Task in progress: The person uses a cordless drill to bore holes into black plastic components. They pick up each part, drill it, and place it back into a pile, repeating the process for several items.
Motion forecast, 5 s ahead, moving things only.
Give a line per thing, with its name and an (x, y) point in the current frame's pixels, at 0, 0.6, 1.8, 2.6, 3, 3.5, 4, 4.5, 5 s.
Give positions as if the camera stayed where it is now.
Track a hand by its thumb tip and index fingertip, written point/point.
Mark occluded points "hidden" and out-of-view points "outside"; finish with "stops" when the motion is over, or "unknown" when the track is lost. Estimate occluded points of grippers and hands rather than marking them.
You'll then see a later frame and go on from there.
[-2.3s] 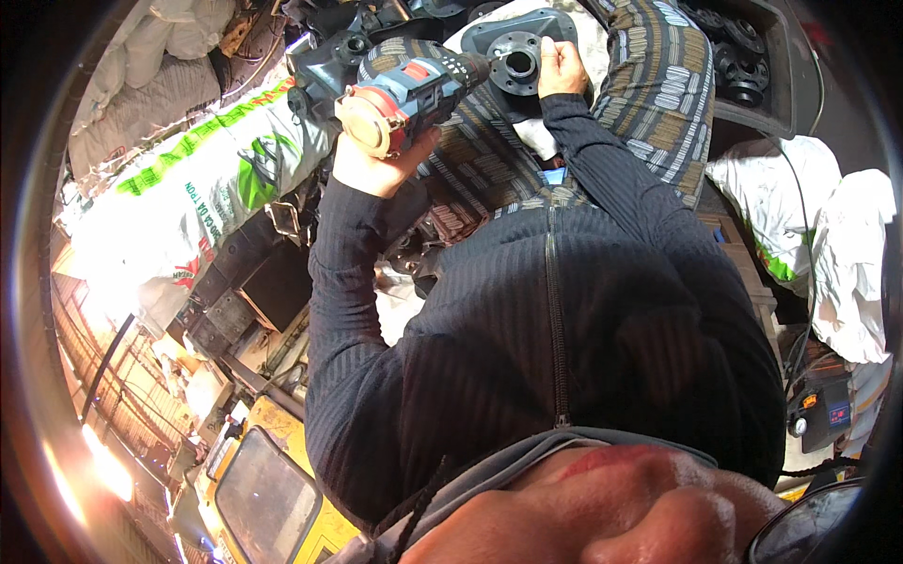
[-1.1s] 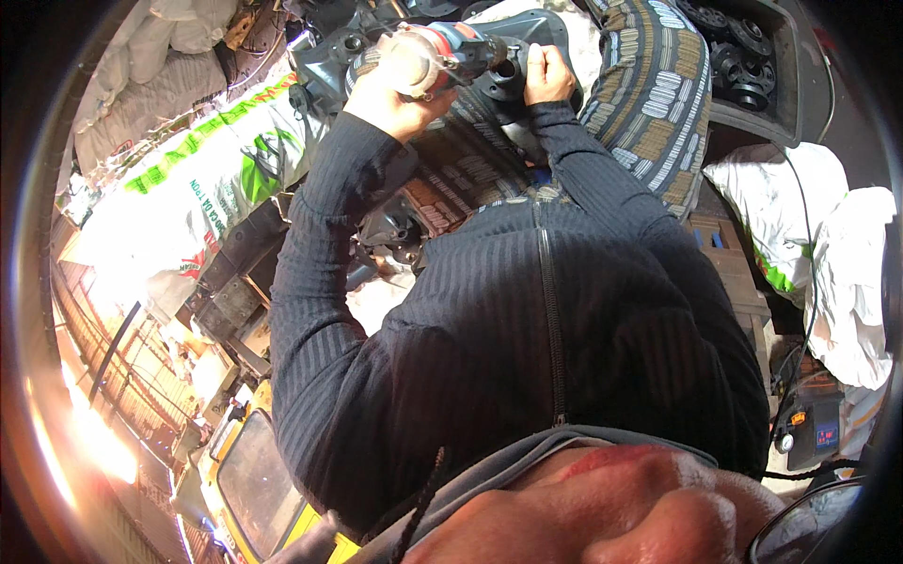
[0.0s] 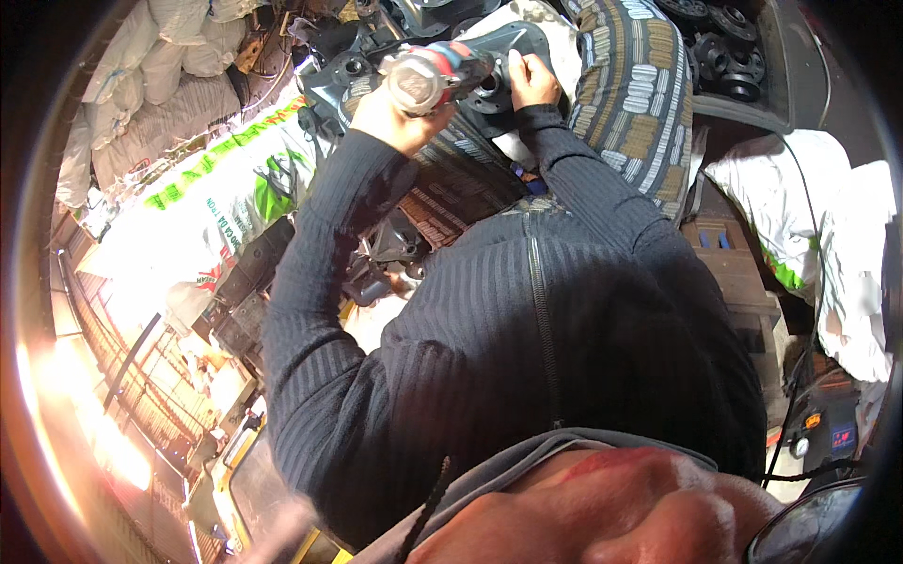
blue and red cordless drill: (435, 76) (440, 174) (407, 185) (434, 156) (429, 152) (439, 162) (440, 179) (411, 181) (424, 196)
black plastic housing with round perforated flange: (501, 78) (484, 88) (484, 88) (494, 89) (493, 88) (490, 81) stops
left hand: (440, 112)/(438, 80) (457, 217)/(439, 180) (422, 226)/(408, 188) (427, 183)/(407, 155) (432, 171)/(419, 147) (454, 200)/(435, 162) (453, 217)/(429, 181) (432, 218)/(417, 184) (426, 226)/(423, 196)
right hand: (514, 53)/(521, 64) (525, 94)/(506, 81) (499, 132)/(487, 137) (523, 93)/(526, 103) (523, 93)/(525, 101) (559, 68)/(514, 77) (524, 88)/(492, 101) (508, 114)/(499, 112) (505, 129)/(499, 133)

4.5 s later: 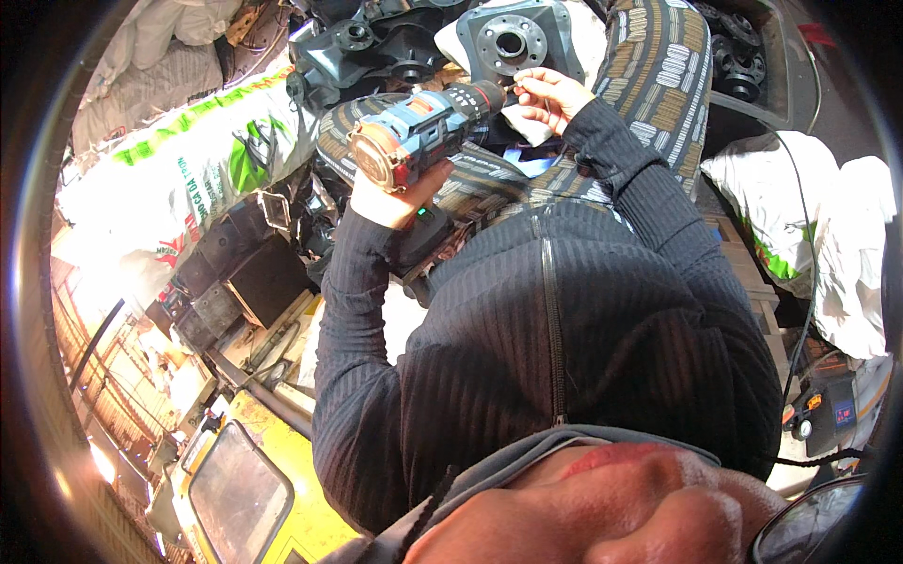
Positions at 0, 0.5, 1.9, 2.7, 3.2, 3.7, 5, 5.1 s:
blue and red cordless drill: (418, 135) (428, 156) (463, 108) (468, 187) (475, 193) stops
black plastic housing with round perforated flange: (514, 45) (514, 45) (506, 56) (511, 29) outside outside outside outside
black plastic funnel-shaped housing: hidden hidden hidden hidden (356, 234) (383, 224) (432, 60) (475, 42)
left hand: (445, 170)/(430, 132) (435, 180)/(436, 147) (473, 119)/(468, 90) (467, 210)/(463, 152) (365, 257)/(358, 254) (404, 244)/(393, 249) (395, 51)/(394, 42) (461, 31)/(457, 24)
right hand: (527, 80)/(516, 78) (525, 93)/(516, 97) (507, 90)/(516, 101) (518, 40)/(540, 52) outside outside (482, 45)/outside (508, 44)/outside

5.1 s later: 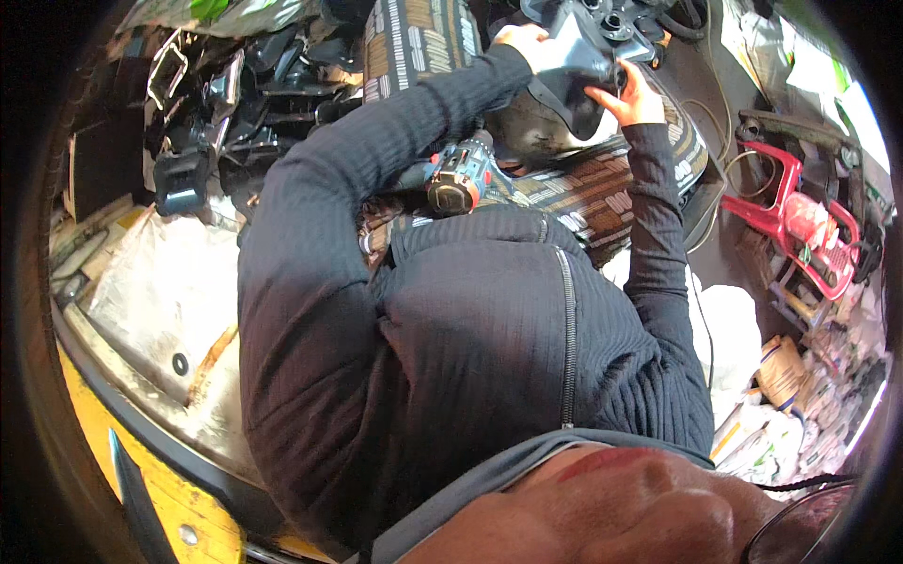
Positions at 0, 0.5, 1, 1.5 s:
black plastic funnel-shaped housing: (576, 70) (560, 89) stops
left hand: (550, 47)/(543, 39) (318, 196)/(319, 193) (372, 220)/(370, 217) (384, 225)/(367, 213)
right hand: (584, 89)/(615, 51) (610, 88)/(608, 86) (643, 80)/(633, 71) (596, 65)/(582, 61)

